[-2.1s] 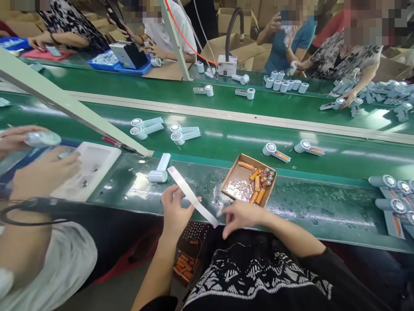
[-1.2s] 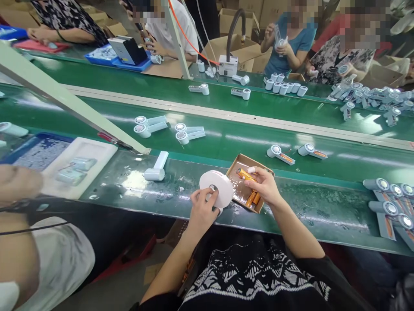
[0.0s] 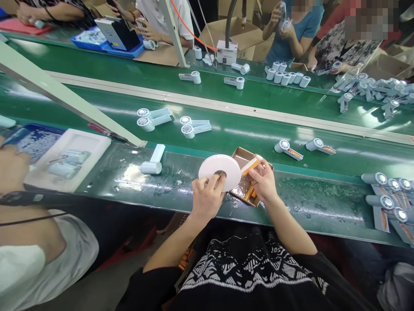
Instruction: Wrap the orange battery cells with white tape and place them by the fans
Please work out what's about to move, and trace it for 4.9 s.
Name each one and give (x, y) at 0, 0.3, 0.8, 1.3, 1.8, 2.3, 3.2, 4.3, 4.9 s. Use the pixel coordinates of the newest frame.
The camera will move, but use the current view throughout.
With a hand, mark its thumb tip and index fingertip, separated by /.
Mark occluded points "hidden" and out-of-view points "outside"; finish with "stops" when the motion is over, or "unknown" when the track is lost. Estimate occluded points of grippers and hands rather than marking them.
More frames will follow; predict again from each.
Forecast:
white tape roll: (220, 173) (227, 180) (183, 179) (184, 180) (184, 180) (184, 180) (184, 180) (203, 176) (215, 179)
orange battery cell: (251, 166) (256, 169) (287, 155) (292, 162) (296, 172) (271, 134) hidden (304, 141) (304, 141)
orange battery cell: hidden hidden hidden hidden hidden hidden hidden (244, 167) (253, 175)
light blue handheld fan: (195, 130) (195, 130) (195, 130) (213, 129) (222, 133) (250, 137) (251, 135) (282, 143) (282, 143)
left hand: (223, 187)/(226, 175) (240, 191)/(231, 181) (194, 189)/(187, 178) (209, 132)/(208, 129) (216, 137)/(216, 139) (243, 139)/(244, 140) (248, 135)/(250, 133) (204, 189)/(203, 177) (219, 194)/(211, 177)
right hand: (248, 171)/(252, 159) (251, 171)/(258, 163) (286, 157)/(292, 152) (287, 166)/(295, 158) (293, 180)/(296, 169) (266, 140)/(268, 133) (250, 144)/(252, 143) (244, 157)/(241, 161) (254, 164)/(251, 159)

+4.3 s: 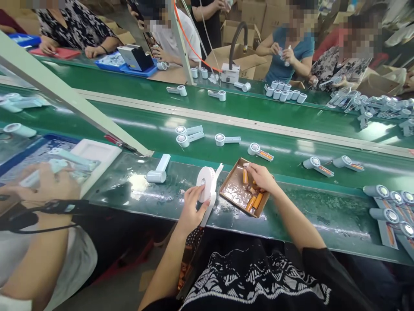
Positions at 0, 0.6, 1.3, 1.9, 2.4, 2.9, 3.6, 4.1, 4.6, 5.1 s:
white tape roll: (206, 185) (217, 188) (225, 190) (228, 193) (226, 187) (193, 192) (213, 165) stops
orange battery cell: (246, 176) (255, 184) (259, 184) (255, 186) (260, 184) (311, 173) (312, 190) (289, 176) (281, 147) (278, 147)
light blue handheld fan: (226, 140) (226, 140) (226, 140) (226, 140) (226, 140) (226, 140) (226, 140) (267, 137) (268, 144) (268, 147)
left hand: (207, 198)/(206, 186) (221, 203)/(214, 186) (232, 207)/(227, 195) (235, 207)/(233, 197) (237, 199)/(233, 188) (199, 201)/(196, 191) (209, 164)/(210, 157) (253, 149)/(254, 148) (255, 149)/(255, 150) (258, 154)/(258, 153)
right hand: (246, 167)/(243, 171) (255, 173)/(252, 169) (250, 191)/(250, 178) (246, 188)/(248, 181) (255, 185)/(262, 179) (311, 175)/(319, 167) (312, 192)/(319, 186) (288, 180)/(290, 171) (281, 149)/(281, 143) (277, 148)/(276, 143)

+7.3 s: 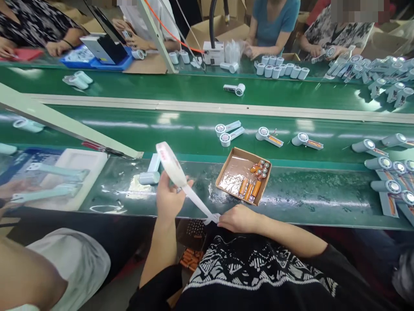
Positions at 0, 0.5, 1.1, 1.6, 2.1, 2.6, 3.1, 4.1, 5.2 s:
white tape roll: (171, 165) (203, 179) (213, 181) (219, 176) (247, 199) (185, 187) stops
orange battery cell: (243, 187) (235, 184) (243, 177) (246, 176) (290, 145) (261, 182) (270, 192) (295, 146) hidden
light blue handheld fan: (231, 136) (231, 136) (231, 136) (231, 136) (231, 136) (231, 136) (231, 136) (270, 147) (274, 148)
left hand: (189, 184)/(174, 170) (210, 194)/(204, 179) (212, 195)/(217, 185) (224, 188)/(224, 179) (235, 203)/(240, 193) (223, 187)/(223, 178) (262, 186)/(262, 189) (258, 150)/(260, 150) (269, 137)/(271, 138)
right hand: (217, 225)/(221, 226) (235, 184)/(235, 185) (235, 187)/(239, 173) (239, 180)/(240, 175) (285, 149)/(289, 145) (255, 191)/(254, 187) (258, 200)/(258, 199) (286, 151)/(290, 143) (270, 157)/(268, 151)

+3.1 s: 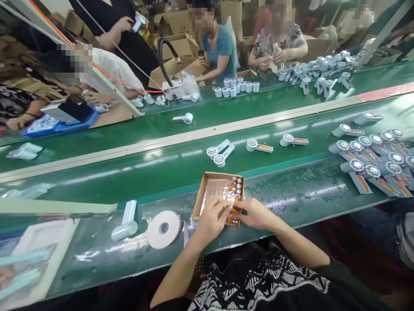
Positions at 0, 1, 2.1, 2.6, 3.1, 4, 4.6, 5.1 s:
white tape roll: (164, 229) (164, 229) (164, 229) (164, 229) (164, 229) (164, 229) (161, 228) (124, 237)
orange battery cell: (235, 210) (254, 155) hidden hidden hidden hidden (257, 162) (222, 186)
light blue handheld fan: (224, 156) (237, 162) (240, 160) (242, 159) (245, 159) (251, 157) (250, 159) (202, 191)
left hand: (229, 205)/(232, 207) (231, 164)/(234, 163) (234, 151)/(236, 151) unknown
right hand: (234, 218)/(234, 217) (249, 161)/(253, 152) (244, 167)/(241, 162) (245, 163)/(245, 161) (249, 163)/(248, 161) (255, 163)/(256, 161) (258, 162)/(260, 161) (199, 277)/(204, 277)

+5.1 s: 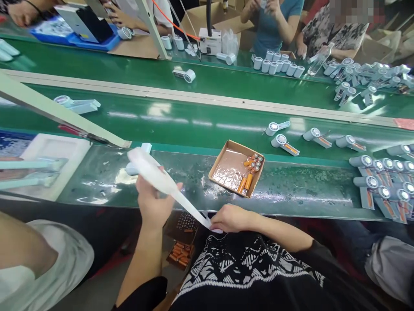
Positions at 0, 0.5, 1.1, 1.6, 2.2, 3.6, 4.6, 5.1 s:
white tape roll: (152, 171) (195, 180) (212, 176) (213, 166) (238, 193) (179, 171) stops
orange battery cell: (242, 184) (235, 184) (236, 169) (238, 167) (269, 144) (299, 165) hidden hidden
light blue handheld fan: (277, 128) (277, 128) (277, 128) (277, 128) (277, 128) (259, 133) (263, 138) (264, 136)
left hand: (178, 185)/(165, 173) (204, 191)/(200, 177) (205, 190)/(215, 180) (206, 179)/(219, 169) (233, 196)/(229, 183) (248, 141)/(251, 142) (270, 130)/(265, 127) (190, 184)/(188, 170)
right hand: (209, 228)/(212, 230) (235, 184)/(235, 184) (237, 179)/(244, 174) (233, 174)/(235, 160) (269, 143)/(275, 138) (294, 167)/(300, 161) (260, 145)/(261, 141) (264, 142)/(264, 143)

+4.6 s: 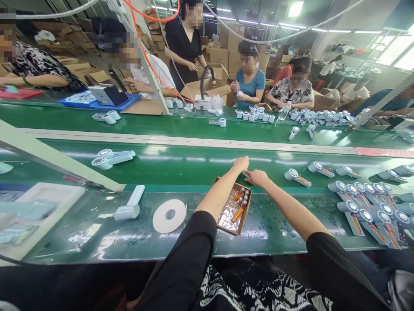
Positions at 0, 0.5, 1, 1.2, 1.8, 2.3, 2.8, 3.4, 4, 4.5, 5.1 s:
white tape roll: (169, 216) (169, 215) (177, 219) (157, 215) (194, 218) (195, 216) (200, 226) (169, 226) stops
orange battery cell: (237, 214) (237, 214) (237, 214) (237, 214) (227, 211) (221, 209) (267, 165) (262, 190) (257, 183) (227, 168) hidden
light blue handheld fan: (131, 205) (131, 205) (131, 205) (131, 205) (131, 205) (131, 205) (131, 205) (141, 203) (217, 170) (221, 170) (221, 168)
left hand: (252, 166)/(249, 163) (178, 226)/(177, 211) (175, 231)/(179, 222) (170, 225)/(169, 215) (194, 231)/(199, 224) (197, 229)/(202, 219) (211, 238)/(203, 225) (140, 200)/(137, 206) (212, 173)/(215, 171) (217, 167)/(217, 169) (223, 163)/(222, 164)
right hand: (246, 179)/(247, 175) (249, 177)/(250, 177) (207, 246)/(202, 230) (194, 271)/(198, 270) (223, 217)/(224, 214) (215, 217)/(220, 208) (258, 171)/(265, 167) (258, 192)/(265, 183) (255, 182)/(261, 176) (225, 169)/(227, 167) (224, 174)/(228, 170)

